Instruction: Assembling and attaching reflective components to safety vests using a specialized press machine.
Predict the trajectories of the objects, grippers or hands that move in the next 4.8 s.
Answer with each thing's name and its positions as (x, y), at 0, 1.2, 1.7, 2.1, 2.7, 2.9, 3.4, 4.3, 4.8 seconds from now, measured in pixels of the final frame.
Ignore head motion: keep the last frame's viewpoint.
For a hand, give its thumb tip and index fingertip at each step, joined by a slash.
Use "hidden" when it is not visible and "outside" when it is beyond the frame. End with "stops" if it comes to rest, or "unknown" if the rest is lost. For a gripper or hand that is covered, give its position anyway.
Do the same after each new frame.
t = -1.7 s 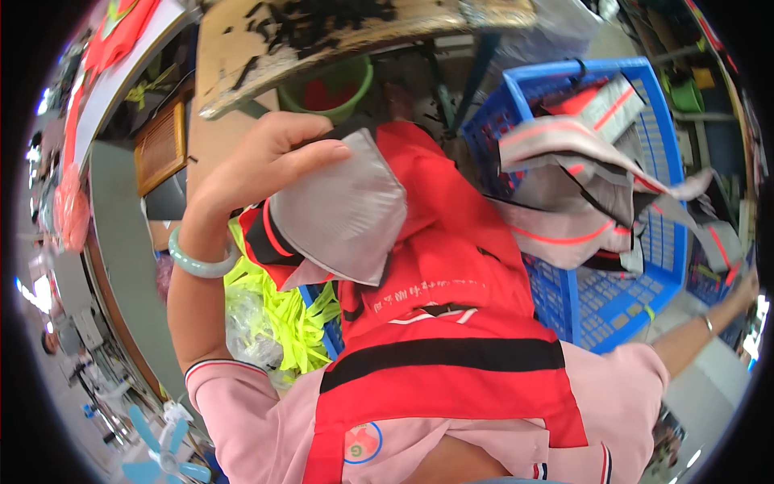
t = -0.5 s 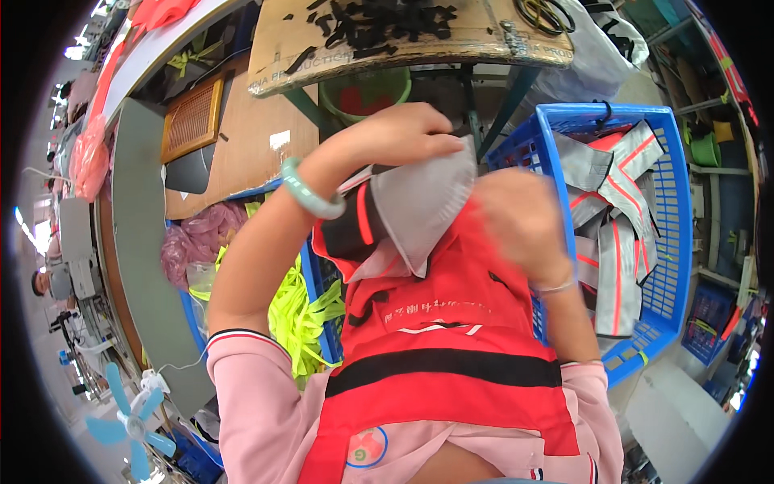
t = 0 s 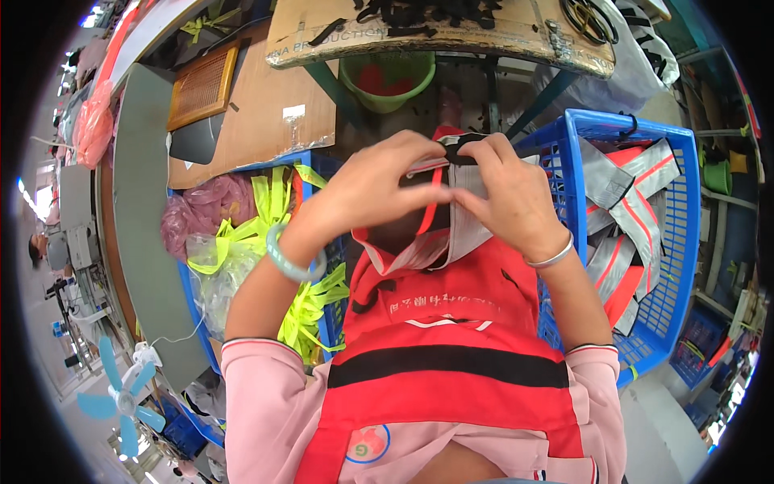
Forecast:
grey and red reflective vest with black trim: (435, 218) (393, 250) (402, 150) (413, 142) (420, 109) (419, 99) (415, 98) (389, 148) (445, 172)
left hand: (444, 186)/(441, 148) (420, 238)/(398, 216) (436, 99)/(398, 91) (447, 60)/(437, 52) (417, 5)/outside (407, 25)/outside (401, 18)/outside (318, 39)/(342, 31) (482, 94)/(471, 102)
right hand: (459, 193)/(471, 157) (437, 246)/(439, 228) (469, 115)/(474, 100) (485, 46)/(482, 53) outside outside outside (496, 74)/(486, 75) (421, 164)/(421, 151)

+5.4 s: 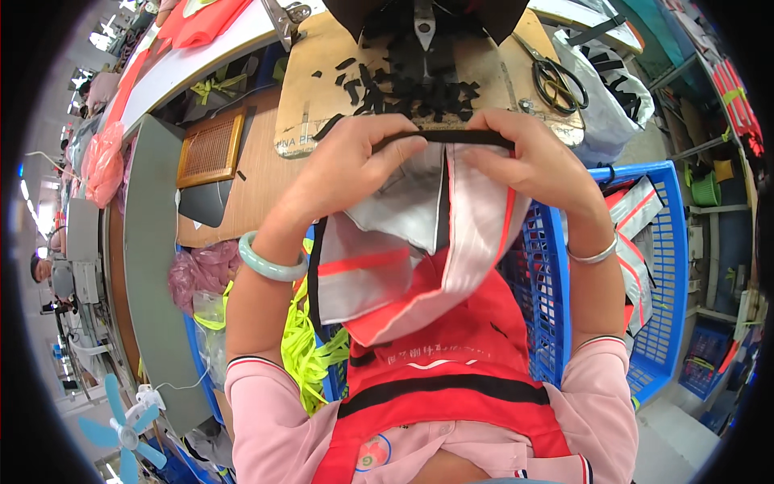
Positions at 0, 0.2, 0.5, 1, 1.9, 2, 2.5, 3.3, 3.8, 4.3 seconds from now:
grey and red reflective vest with black trim: (411, 230) (407, 199) (399, 182) (391, 170) (393, 168) (387, 157) (411, 264) (417, 209) (414, 173) (413, 166)
left hand: (414, 148)/(409, 145) (416, 112)/(406, 111) (404, 83)/(396, 88) (402, 64)/(395, 66) (390, 51)/(385, 55) (376, 51)/(373, 55) (472, 178)/(450, 181) (395, 119)/(390, 106) (386, 73)/(385, 68) (381, 65)/(377, 57)
right hand: (472, 156)/(475, 140) (467, 122)/(474, 108) (452, 92)/(452, 95) (447, 71)/(444, 72) (463, 55)/(458, 55) (474, 56)/(467, 58) (426, 222)/(413, 196) (477, 114)/(483, 116) (452, 65)/(464, 74) (453, 57)/(459, 63)

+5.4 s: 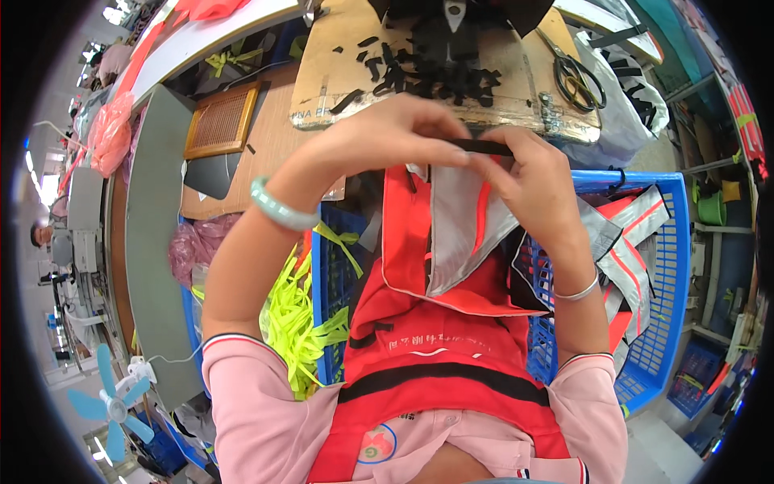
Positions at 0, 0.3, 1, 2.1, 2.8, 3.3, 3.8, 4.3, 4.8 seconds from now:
grey and red reflective vest with black trim: (457, 236) (461, 203) (464, 183) hidden (627, 305) (606, 254) stops
bunch of neon yellow straps: (296, 315) (296, 315) (296, 315) (296, 315) (296, 315) (296, 315) (256, 314) (271, 321) (269, 326)
left hand: (465, 152)/(465, 142) (453, 81)/(455, 89) (440, 42)/(433, 43) (372, 245)/(372, 251) (387, 333)/(388, 332) (365, 327)/(377, 328) (327, 305)/(338, 302) (212, 335)/(222, 330) (312, 384)/(314, 391)
right hand: (480, 160)/(489, 123) (493, 102)/(505, 102) (487, 58)/(495, 63) unknown

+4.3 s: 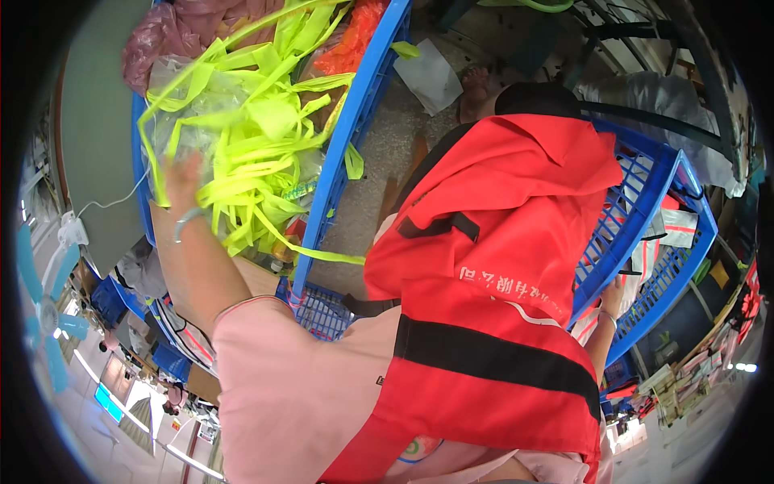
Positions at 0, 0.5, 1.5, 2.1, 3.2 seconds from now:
left hand: (161, 159)/(176, 150) (287, 236)/(287, 246) (270, 115)/(253, 145) (306, 155)/(278, 140) (340, 182)/(326, 161)
right hand: (611, 275)/(605, 271) (616, 267)/(609, 264) (618, 252)/(608, 251) (627, 252)/(616, 248) (610, 259)/(611, 263)

